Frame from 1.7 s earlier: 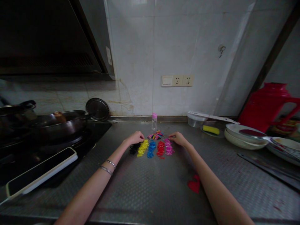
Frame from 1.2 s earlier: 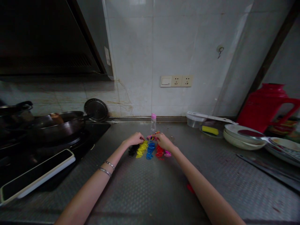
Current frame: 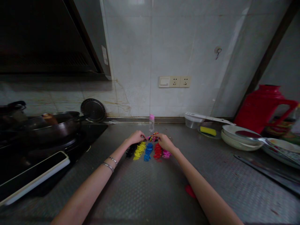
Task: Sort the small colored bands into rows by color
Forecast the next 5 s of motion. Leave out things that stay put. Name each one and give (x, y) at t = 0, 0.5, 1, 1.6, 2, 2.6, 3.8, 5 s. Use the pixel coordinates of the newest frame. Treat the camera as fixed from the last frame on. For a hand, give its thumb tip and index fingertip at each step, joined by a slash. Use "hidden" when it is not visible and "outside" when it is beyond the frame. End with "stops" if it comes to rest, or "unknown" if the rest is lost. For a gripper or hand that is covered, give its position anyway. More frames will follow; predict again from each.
small pink band: (146, 139) (146, 137) (146, 135) (165, 138) hidden hidden hidden hidden
small red band: hidden (157, 136) (164, 133) (167, 132) (166, 132) hidden hidden hidden
small yellow band: hidden hidden hidden hidden hidden hidden (155, 134) (164, 135)
left hand: (144, 139)/(146, 139) (145, 139)/(146, 138) (145, 136)/(146, 137) (163, 138)/(165, 139) (153, 131)/(154, 131) (131, 133)/(132, 134) (130, 134)/(131, 136) (145, 138)/(147, 138)
right hand: (160, 140)/(152, 136) (161, 139)/(154, 136) (169, 136)/(163, 133) stops

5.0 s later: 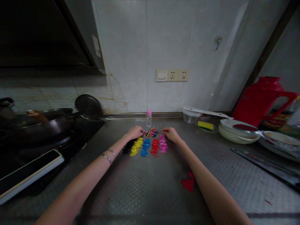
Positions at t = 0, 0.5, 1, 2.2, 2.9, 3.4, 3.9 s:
small yellow band: (161, 131) (160, 131) (159, 132) (139, 134) hidden hidden hidden
small black band: (143, 133) (131, 133) hidden hidden hidden hidden hidden
left hand: (142, 134)/(144, 134) (130, 133)/(131, 135) (132, 131)/(132, 131) (128, 129)/(129, 132) (129, 129)/(129, 132) (129, 130)/(130, 133) (141, 134)/(143, 133)
right hand: (164, 132)/(161, 131) (163, 132)/(160, 131) (162, 133)/(158, 132) (141, 132)/(140, 133) (162, 133)/(159, 132) (167, 134)/(163, 133) (168, 134)/(164, 133)

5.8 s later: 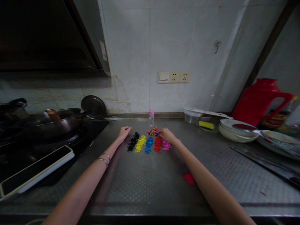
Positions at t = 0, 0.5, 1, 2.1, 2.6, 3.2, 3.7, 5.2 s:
small blue band: hidden (157, 133) (155, 129) (148, 134) hidden hidden hidden hidden
left hand: (132, 127)/(133, 130) (131, 128)/(133, 130) (131, 128)/(132, 130) (131, 128)/(132, 131) (130, 129)/(132, 130) (130, 129)/(132, 130) (131, 129)/(132, 130) (147, 134)/(148, 135)
right hand: (160, 135)/(157, 134) (159, 134)/(158, 134) (157, 130)/(155, 130) (149, 129)/(148, 129) (160, 132)/(158, 131) (159, 130)/(158, 130) (157, 131)/(156, 131) (170, 131)/(170, 132)

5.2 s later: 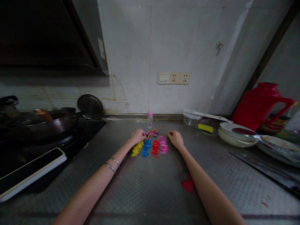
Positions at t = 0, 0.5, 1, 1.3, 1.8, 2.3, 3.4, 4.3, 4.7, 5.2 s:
small pink band: (146, 135) (145, 132) (161, 135) hidden hidden hidden hidden hidden hidden hidden
small red band: hidden hidden hidden hidden hidden hidden hidden (146, 134) (145, 130) (148, 128)
left hand: (145, 137)/(146, 138) (145, 132)/(145, 133) (160, 135)/(160, 135) (155, 129)/(155, 130) (129, 127)/(130, 128) (129, 129)/(130, 130) (129, 129)/(131, 130) (146, 136)/(146, 136) (144, 131)/(145, 132) (147, 127)/(148, 128)
right hand: (169, 134)/(168, 135) (169, 134)/(168, 135) (169, 134)/(169, 134) (169, 134)/(169, 135) (169, 135)/(168, 135) (164, 132)/(163, 132) (159, 136)/(156, 135) (164, 135)/(161, 135) stops

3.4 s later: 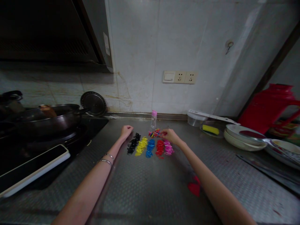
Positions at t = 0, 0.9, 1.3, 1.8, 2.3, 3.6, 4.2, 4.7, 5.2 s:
small red band: hidden (150, 134) (148, 130) (151, 127) (160, 131) (160, 137) hidden hidden hidden
small blue band: hidden hidden hidden hidden hidden hidden hidden (156, 131) (164, 131)
left hand: (133, 128)/(134, 129) (150, 135)/(150, 135) (148, 131)/(148, 131) (151, 127)/(152, 128) (159, 132)/(160, 133) (149, 125)/(148, 128) (132, 123)/(133, 126) (135, 124)/(136, 127) (142, 128)/(142, 129)
right hand: (163, 136)/(160, 135) (169, 135)/(165, 135) (169, 135)/(166, 135) (169, 135)/(166, 135) (163, 134)/(160, 131) (162, 137)/(159, 137) (160, 135)/(157, 134) (159, 133)/(156, 134) (166, 131)/(165, 132)

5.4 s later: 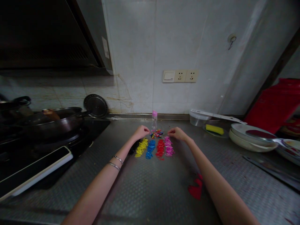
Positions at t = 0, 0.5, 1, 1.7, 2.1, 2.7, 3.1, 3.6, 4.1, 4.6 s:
small blue band: (166, 133) (166, 131) (163, 129) (153, 130) (154, 131) (151, 135) (148, 134) hidden hidden hidden
small black band: hidden hidden hidden hidden hidden hidden hidden (153, 135) (156, 131) (156, 128)
left hand: (149, 133)/(150, 133) (153, 138)/(154, 138) (152, 133)/(152, 133) (152, 130)/(152, 131) (147, 132)/(149, 132) (141, 133)/(142, 134) (138, 132)/(139, 132) (140, 131)/(141, 131) (141, 131)/(142, 132) (143, 131)/(144, 131)
right hand: (169, 135)/(168, 135) (168, 132)/(167, 132) (165, 130)/(163, 131) (154, 132)/(152, 132) (156, 133)/(154, 133) (153, 136)/(151, 137) (151, 136)/(147, 134) (156, 135)/(152, 135) (157, 132)/(155, 132) (158, 130)/(155, 127)

